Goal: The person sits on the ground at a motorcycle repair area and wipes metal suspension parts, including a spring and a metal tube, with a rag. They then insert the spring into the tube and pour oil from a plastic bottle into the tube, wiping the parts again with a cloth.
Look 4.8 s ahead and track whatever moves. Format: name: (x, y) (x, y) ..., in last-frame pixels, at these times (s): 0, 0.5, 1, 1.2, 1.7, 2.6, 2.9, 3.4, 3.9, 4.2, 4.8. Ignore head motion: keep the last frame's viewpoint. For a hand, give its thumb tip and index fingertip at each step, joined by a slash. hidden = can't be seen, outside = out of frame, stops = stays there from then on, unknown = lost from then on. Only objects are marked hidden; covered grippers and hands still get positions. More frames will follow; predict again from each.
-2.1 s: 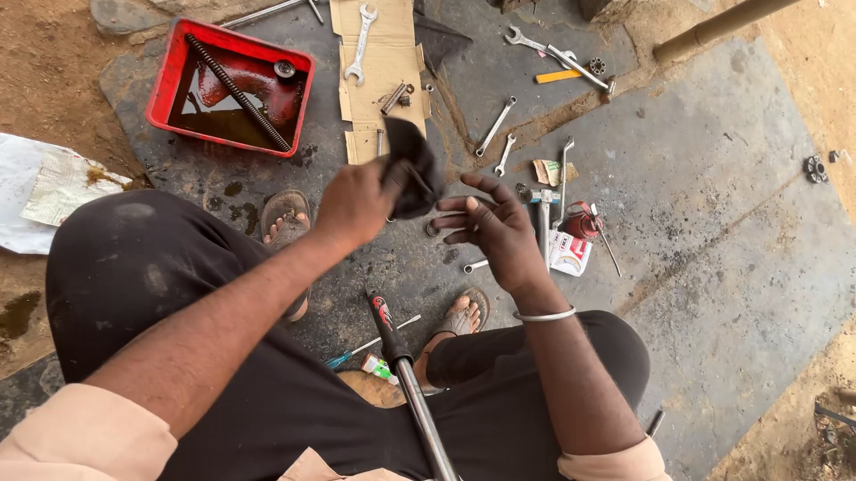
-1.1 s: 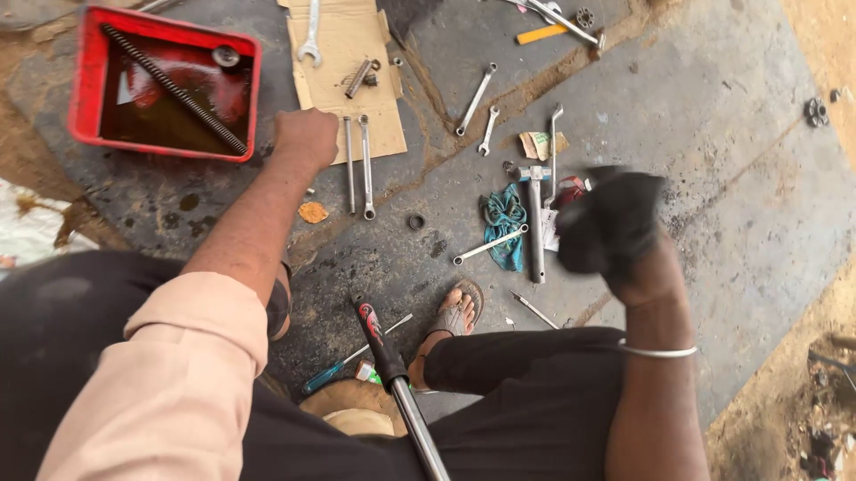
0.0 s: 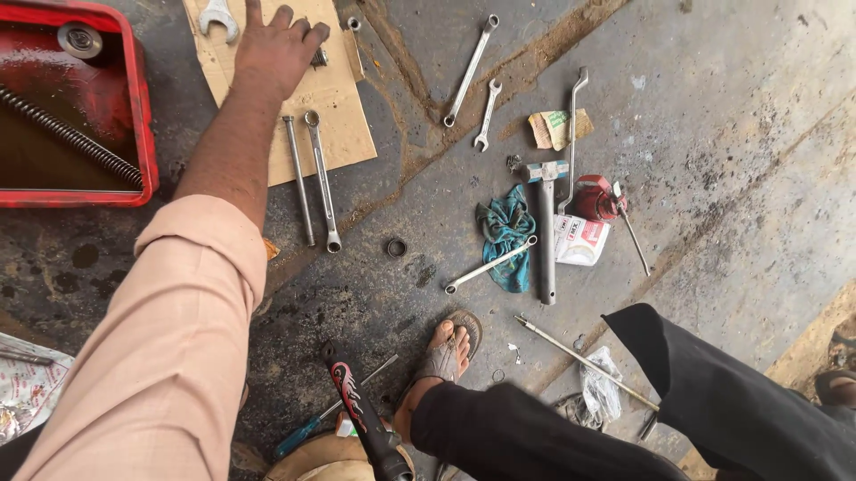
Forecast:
black rag: hidden hidden hidden (744, 385) (564, 436) hidden hidden (281, 417) stops
teal patterned rag: (507, 237) (507, 237) (507, 237) (507, 237) (507, 237) (507, 237) (484, 215) (398, 295) outside outside outside
short metal spacer tube: hidden hidden hidden (317, 74) (333, 446) outside outside outside hidden hidden hidden
left hand: (286, 56)/(323, 23) (277, 60)/(317, 9) (288, 73)/(308, 10) (310, 117)/(321, 18) outside/(400, 355) outside outside outside outside outside outside/(400, 466)

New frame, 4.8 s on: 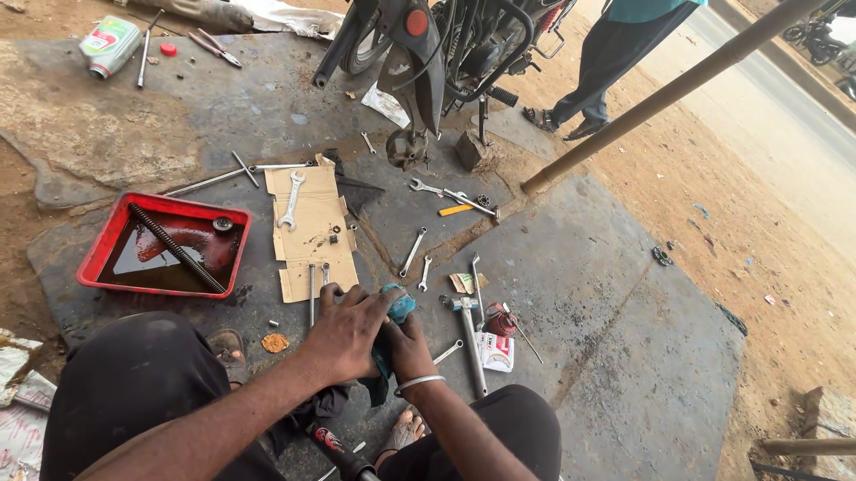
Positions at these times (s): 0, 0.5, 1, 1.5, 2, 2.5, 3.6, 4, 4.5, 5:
teal patterned rag: (391, 321) (401, 326) (406, 294) (398, 307) (402, 309) (383, 327) (416, 326) (391, 291) (344, 306) (353, 301)
left hand: (377, 369)/(398, 289) (384, 367)/(401, 305) (382, 358)/(392, 295) (382, 366)/(393, 294) (385, 354)/(393, 285) (364, 362)/(383, 295) (408, 369)/(402, 311) (371, 300)/(364, 292) (344, 321)/(333, 271) (318, 307)/(315, 297)
right hand: (385, 317)/(381, 307) (404, 304)/(396, 316) (400, 313)/(394, 298) (388, 304)/(381, 301) (402, 294)/(383, 307) (388, 293)/(377, 298) (425, 278)/(409, 283) (410, 277)/(410, 267) (389, 287)/(348, 289) (395, 282)/(386, 290)

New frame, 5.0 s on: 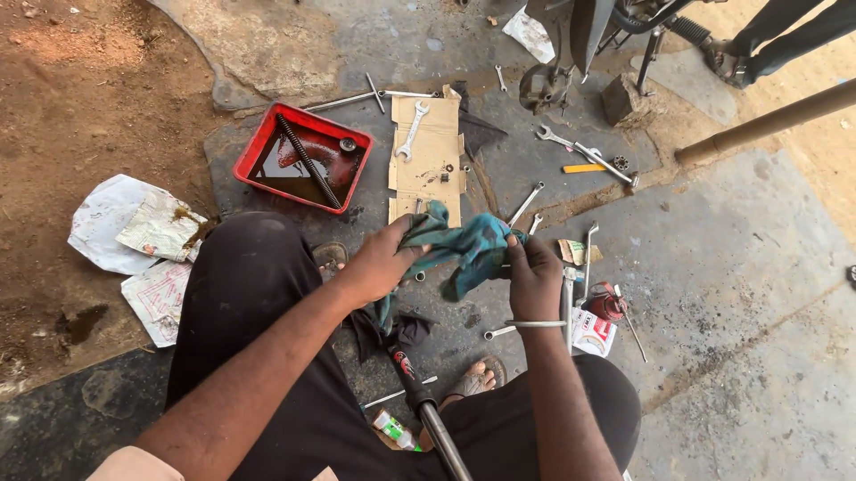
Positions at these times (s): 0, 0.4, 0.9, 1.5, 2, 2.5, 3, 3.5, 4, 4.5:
teal patterned rag: (461, 247) (432, 268) (428, 252) (427, 293) (452, 304) (452, 322) (440, 277) (431, 299) (423, 284) (392, 275)
short metal spacer tube: hidden hidden hidden hidden hidden hidden hidden hidden (459, 281) (494, 240)
left hand: (427, 246)/(426, 236) (421, 251)/(417, 222) (411, 241)/(402, 214) (412, 257)/(411, 229) (454, 266)/(448, 258) (453, 275)/(437, 278) (423, 230)/(406, 247) (436, 264)/(423, 268) (414, 239)/(414, 248) (389, 210)/(382, 226)
right hand: (510, 238)/(498, 244) (442, 271)/(443, 251) (473, 257)/(496, 231) (448, 282)/(439, 278) (477, 261)/(460, 268) (471, 270)/(467, 279) (477, 266)/(480, 255) (507, 263)/(511, 251) (470, 279)/(473, 271) (517, 256)/(515, 252)

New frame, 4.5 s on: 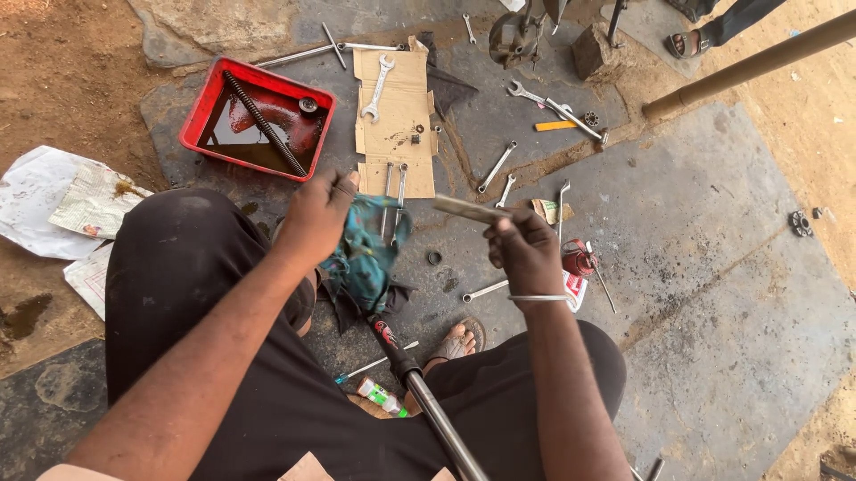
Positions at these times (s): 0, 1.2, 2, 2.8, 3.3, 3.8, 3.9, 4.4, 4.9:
teal patterned rag: (365, 251) (381, 238) (376, 269) (375, 279) (453, 247) (458, 249) (454, 260) (424, 264) (455, 301)
short metal spacer tube: (471, 210) (468, 262) (415, 292) (398, 236) (379, 211) (407, 244) (408, 262) (398, 252) (401, 264)
left hand: (358, 181)/(350, 199) (364, 235)/(384, 206) (403, 243)/(396, 237) (394, 230)/(411, 220) (375, 210)/(386, 191) (408, 265)/(412, 232) (418, 280)/(419, 247) (409, 272)/(412, 251) (418, 278)/(420, 260)
right hand: (495, 225)/(492, 221) (478, 250)/(486, 246) (413, 283)/(423, 227) (399, 295)/(405, 252) (514, 234)/(507, 239) (473, 264)/(471, 235) (461, 262)/(459, 245) (439, 279)/(436, 251) (442, 273)/(444, 247)

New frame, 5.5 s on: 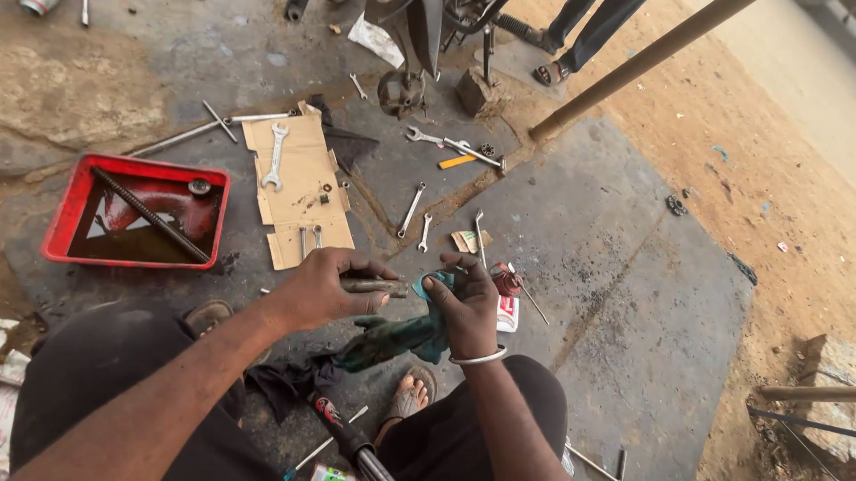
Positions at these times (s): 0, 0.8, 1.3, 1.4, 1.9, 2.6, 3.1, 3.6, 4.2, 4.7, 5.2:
teal patterned rag: (401, 334) (394, 339) (396, 319) (392, 323) (378, 344) (392, 335) (376, 318) (394, 328) (381, 329) (388, 323) (370, 340)
short metal spacer tube: (374, 286) (371, 284) (366, 282) (372, 286) (365, 288) (360, 291) (355, 281) (357, 287) (366, 281) (365, 296) (358, 267)
left hand: (387, 304)/(389, 280) (383, 300)/(382, 278) (375, 299)/(378, 276) (373, 304)/(377, 279) (367, 308)/(373, 282) (367, 316)/(374, 289) (363, 301)/(370, 277) (366, 300)/(371, 281) (374, 300)/(376, 278) (372, 316)/(372, 291) (368, 288)/(368, 265)
right hand: (427, 284)/(440, 271) (415, 287)/(419, 271) (400, 294)/(403, 280) (400, 293)/(404, 282) (400, 295)/(398, 284) (398, 310)/(396, 302) (398, 296)/(400, 284) (390, 309)/(394, 290) (399, 298)/(395, 293) (396, 305)/(397, 299) (394, 288)/(392, 282)

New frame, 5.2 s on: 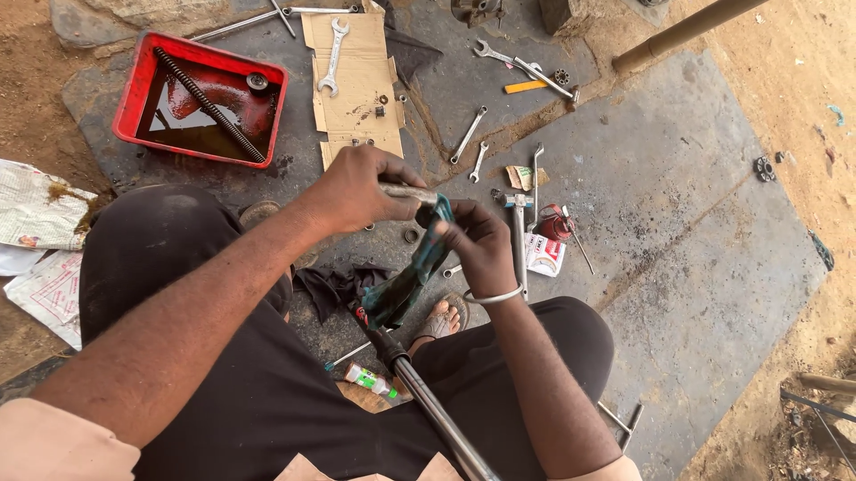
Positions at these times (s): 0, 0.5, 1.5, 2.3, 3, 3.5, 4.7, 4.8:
teal patterned rag: (412, 271) (443, 240) (421, 267) (430, 277) (429, 282) (427, 273) (471, 227) (489, 235)
short metal spacer tube: (408, 194) (404, 230) (401, 231) (409, 235) (403, 252) (403, 209) (397, 245) (395, 238)
left hand: (417, 218)/(418, 192) (410, 238)/(416, 223) (407, 253)/(412, 228) (409, 254)/(421, 231) (400, 271)/(412, 247) (409, 234)/(412, 206) (386, 255)/(401, 232) (381, 245)/(396, 226)
right hand: (443, 221)/(441, 214) (439, 240)/(442, 222) (432, 247)/(427, 243) (445, 251)/(440, 248) (434, 260)/(434, 253) (445, 226)/(434, 229) (425, 265)/(425, 240) (423, 256)/(431, 243)

